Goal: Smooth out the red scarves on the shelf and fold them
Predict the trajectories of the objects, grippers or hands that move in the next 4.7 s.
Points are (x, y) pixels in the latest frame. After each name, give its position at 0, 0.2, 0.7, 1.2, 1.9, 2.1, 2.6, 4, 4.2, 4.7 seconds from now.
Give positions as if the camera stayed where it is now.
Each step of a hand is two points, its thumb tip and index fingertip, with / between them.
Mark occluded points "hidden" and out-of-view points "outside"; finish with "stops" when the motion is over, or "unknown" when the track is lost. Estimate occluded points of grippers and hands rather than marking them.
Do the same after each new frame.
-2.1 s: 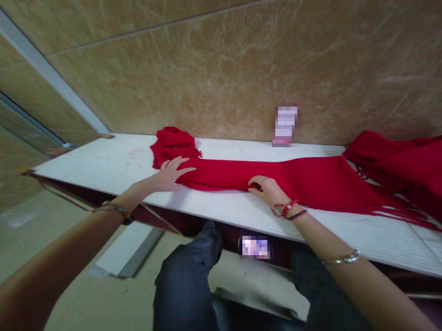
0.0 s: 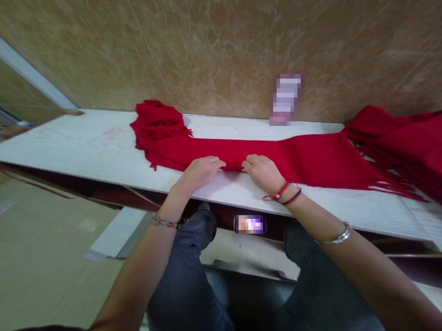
left hand: (219, 168)/(225, 167) (217, 167)/(225, 167) (224, 171)/(228, 172) (230, 178)/(233, 174) (224, 164)/(228, 154) (229, 167)/(235, 164) (228, 163)/(230, 154) (226, 144)/(229, 135) (232, 159)/(233, 149) (238, 174)/(226, 155)
right hand: (244, 168)/(244, 170) (242, 170)/(241, 169) (242, 170)/(242, 173) (241, 175)/(239, 178) (241, 177)/(237, 178) (242, 176)/(237, 178) (241, 176)/(237, 178) (241, 177)/(233, 179) (240, 177)/(234, 179) (247, 173)/(240, 165)

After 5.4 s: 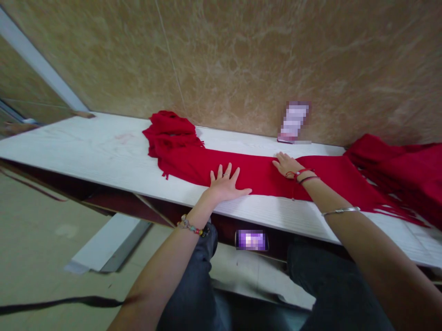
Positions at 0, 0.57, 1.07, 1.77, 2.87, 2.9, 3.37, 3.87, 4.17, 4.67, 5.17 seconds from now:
right hand: (273, 162)/(275, 155) (279, 172)/(279, 162) (270, 183)/(270, 170) (267, 187)/(268, 173) (256, 193)/(250, 183) (256, 194)/(250, 184) (248, 192)/(241, 187) (248, 192)/(240, 184) (248, 186)/(245, 188) (243, 187)/(240, 188) (240, 191)/(234, 190)

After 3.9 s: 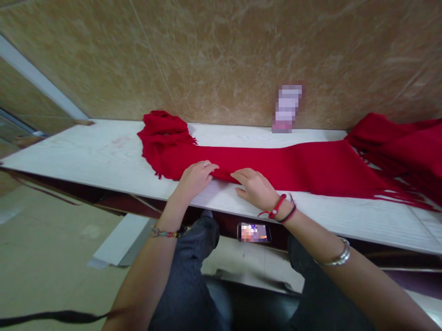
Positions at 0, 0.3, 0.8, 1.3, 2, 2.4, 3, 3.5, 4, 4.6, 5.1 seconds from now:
left hand: (209, 175)/(218, 167) (208, 173)/(218, 167) (193, 173)/(202, 165) (196, 178)/(207, 172) (208, 181)/(217, 169) (221, 181)/(227, 170) (229, 175)/(231, 163) (243, 176)/(240, 160) (244, 176)/(237, 162) (234, 168)/(228, 156) (225, 158)/(226, 150)
right hand: (239, 187)/(231, 178) (239, 180)/(236, 182) (234, 182)/(232, 182) (231, 186)/(226, 185) (242, 188)/(240, 172) (245, 181)/(243, 164) (256, 180)/(254, 166) (262, 183)/(261, 169) (258, 181)/(256, 169) (269, 183)/(265, 168) (243, 189)/(238, 179)

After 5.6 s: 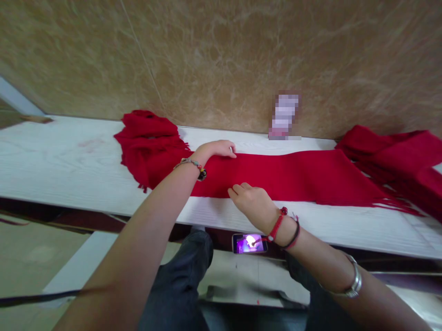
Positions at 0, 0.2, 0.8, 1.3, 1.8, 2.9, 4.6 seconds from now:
red fringed scarf: (254, 173) (253, 173) (256, 172) (265, 164) (329, 164) (318, 166) (315, 173)
left hand: (234, 158)/(234, 155) (234, 156)/(237, 156) (238, 156)/(241, 154) (247, 140)/(251, 137) (330, 114)/(337, 111) (324, 196)/(323, 181) (311, 173)/(303, 157)
right hand: (238, 197)/(233, 198) (239, 196)/(232, 194) (239, 193)/(237, 196) (257, 181)/(254, 183) (402, 162)/(380, 154) (363, 189)/(341, 182) (343, 156)/(336, 148)

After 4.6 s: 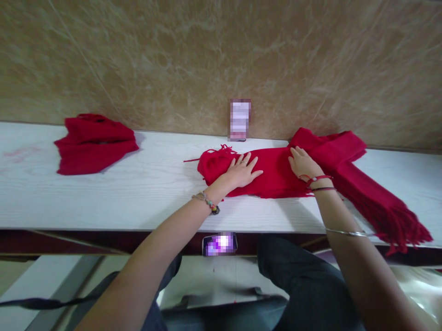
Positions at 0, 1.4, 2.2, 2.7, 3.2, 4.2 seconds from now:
red fringed scarf: (266, 172) (266, 169) (264, 169) (260, 168) (254, 171) (249, 175)
left hand: (260, 172)/(255, 158) (236, 181)/(226, 150) (222, 177)/(225, 148) (183, 157)/(194, 155) (170, 171)/(180, 168) (182, 160)/(183, 145)
right hand: (286, 156)/(283, 148) (250, 176)/(243, 171) (246, 174)/(252, 182) (244, 178)/(256, 184) (237, 188)/(245, 189) (223, 194)/(218, 198)

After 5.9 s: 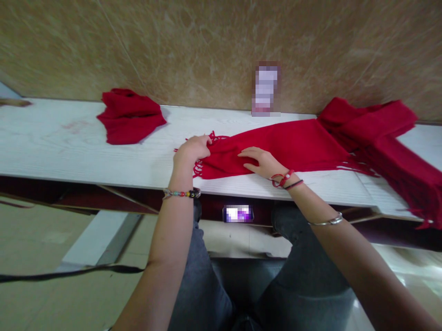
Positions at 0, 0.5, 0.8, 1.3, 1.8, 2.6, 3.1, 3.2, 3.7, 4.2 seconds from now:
left hand: (207, 154)/(213, 145) (197, 152)/(193, 141) (207, 143)/(204, 139) (204, 139)/(204, 133) (208, 144)/(205, 138) (212, 138)/(209, 139) (205, 151)/(206, 149) (206, 167)/(208, 163) (201, 165)/(206, 167) (206, 166)/(209, 166)
right hand: (245, 165)/(236, 158) (243, 164)/(236, 158) (231, 172)/(227, 170) (233, 169)/(226, 171) (233, 176)/(222, 169) (230, 174)/(223, 171) (227, 169)/(221, 171) (226, 168)/(221, 171) (232, 168)/(225, 172) (231, 168)/(221, 169)

